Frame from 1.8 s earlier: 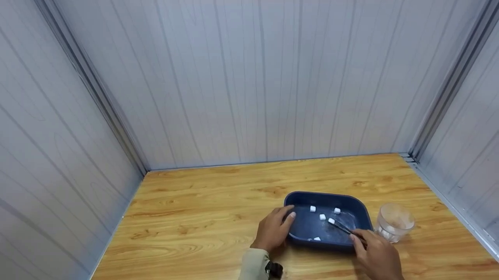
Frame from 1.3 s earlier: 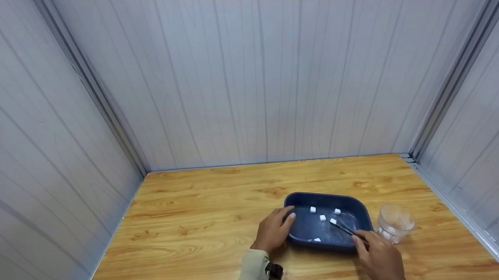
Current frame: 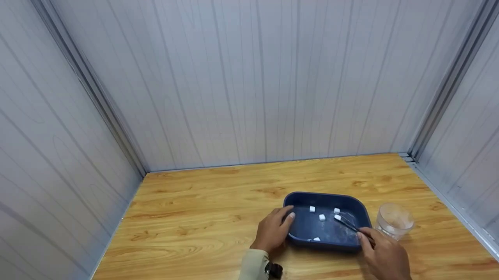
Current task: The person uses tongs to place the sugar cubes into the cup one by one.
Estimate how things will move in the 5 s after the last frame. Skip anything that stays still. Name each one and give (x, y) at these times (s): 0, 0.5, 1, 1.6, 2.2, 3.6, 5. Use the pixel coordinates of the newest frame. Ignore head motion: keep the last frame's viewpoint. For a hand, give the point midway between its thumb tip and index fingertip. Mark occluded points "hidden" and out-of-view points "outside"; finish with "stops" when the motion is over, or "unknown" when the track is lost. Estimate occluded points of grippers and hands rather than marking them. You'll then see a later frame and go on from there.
metal tongs: (352, 226) (353, 226) (355, 226) (357, 225) (361, 224) (371, 223) (388, 221)
white sugar cube: (337, 217) (339, 216) (340, 215) (342, 214) (346, 213) (354, 210) (371, 207)
right hand: (357, 230) (359, 230) (360, 230) (362, 230) (367, 229) (376, 227) (394, 227)

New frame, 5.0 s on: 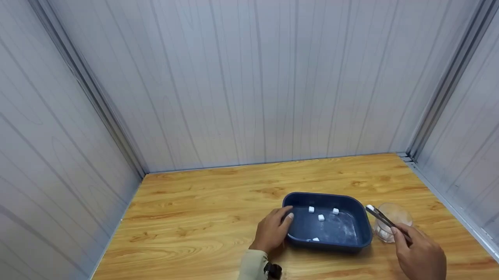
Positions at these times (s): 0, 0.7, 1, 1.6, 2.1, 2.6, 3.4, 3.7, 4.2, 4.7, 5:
metal tongs: (387, 221) (393, 221) (395, 222) (403, 223) (405, 225) (402, 226) (401, 225) (401, 225) (402, 222) (396, 218) (386, 216)
white sugar cube: (370, 207) (376, 207) (377, 207) (386, 209) (388, 212) (387, 214) hidden hidden hidden hidden hidden
right hand: (392, 227) (399, 226) (401, 227) (409, 227) (411, 230) (408, 230) (406, 229) (405, 229) (408, 227) (401, 224) (391, 221)

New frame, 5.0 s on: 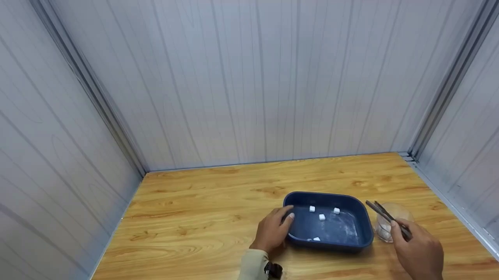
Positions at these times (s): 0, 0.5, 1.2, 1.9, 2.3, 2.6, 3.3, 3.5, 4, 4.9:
metal tongs: (388, 216) (371, 216) (361, 215) (354, 213) (352, 213) (351, 214) stops
right hand: (393, 221) (376, 220) (365, 218) (358, 215) (355, 215) (354, 215) (351, 216) stops

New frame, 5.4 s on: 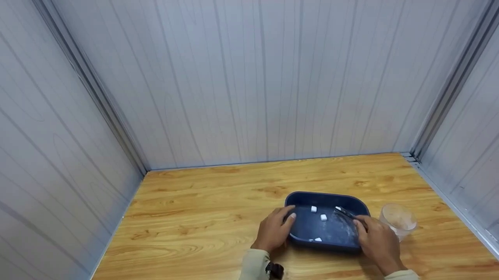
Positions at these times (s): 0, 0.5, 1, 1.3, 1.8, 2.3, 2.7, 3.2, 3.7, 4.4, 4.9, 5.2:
metal tongs: (350, 216) (351, 216) (353, 216) (354, 216) (357, 217) (361, 217) (368, 217) (377, 216) (383, 216) (398, 216) (404, 221) (407, 222)
white sugar cube: (338, 208) (339, 209) (340, 208) (342, 207) (344, 207) (347, 207) (353, 205) (361, 204) (367, 203) (381, 201) (388, 206) (389, 207)
right hand: (352, 218) (354, 220) (356, 219) (358, 219) (361, 221) (365, 220) (372, 221) (380, 219) (387, 220) (403, 221) (410, 225) (413, 227)

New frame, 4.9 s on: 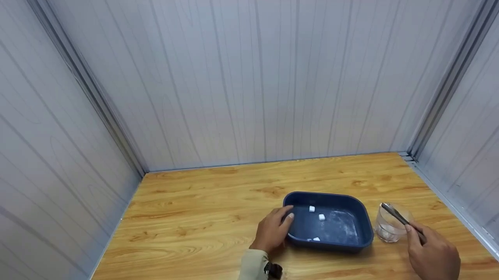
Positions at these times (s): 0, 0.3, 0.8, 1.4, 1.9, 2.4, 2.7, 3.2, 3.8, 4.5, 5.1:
metal tongs: (402, 219) (404, 220) (403, 224) (402, 223) (399, 220) (386, 217) (374, 216) (363, 216) (347, 214) (339, 217) (335, 221)
right hand: (407, 224) (410, 225) (408, 227) (409, 228) (407, 226) (391, 222) (380, 221) (369, 220) (352, 217) (340, 219) (338, 223)

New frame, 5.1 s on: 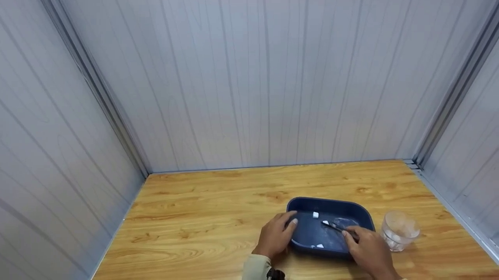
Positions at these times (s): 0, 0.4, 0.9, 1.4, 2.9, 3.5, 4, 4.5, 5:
metal tongs: (339, 228) (340, 229) (339, 229) (339, 228) (349, 221) (353, 222) (359, 222) (366, 226) (373, 225)
white sugar cube: (325, 222) (326, 223) (325, 223) (326, 222) (335, 213) (338, 213) (344, 212) (351, 215) (357, 212)
right hand: (342, 230) (341, 231) (340, 231) (341, 229) (352, 224) (356, 224) (363, 225) (370, 229) (376, 229)

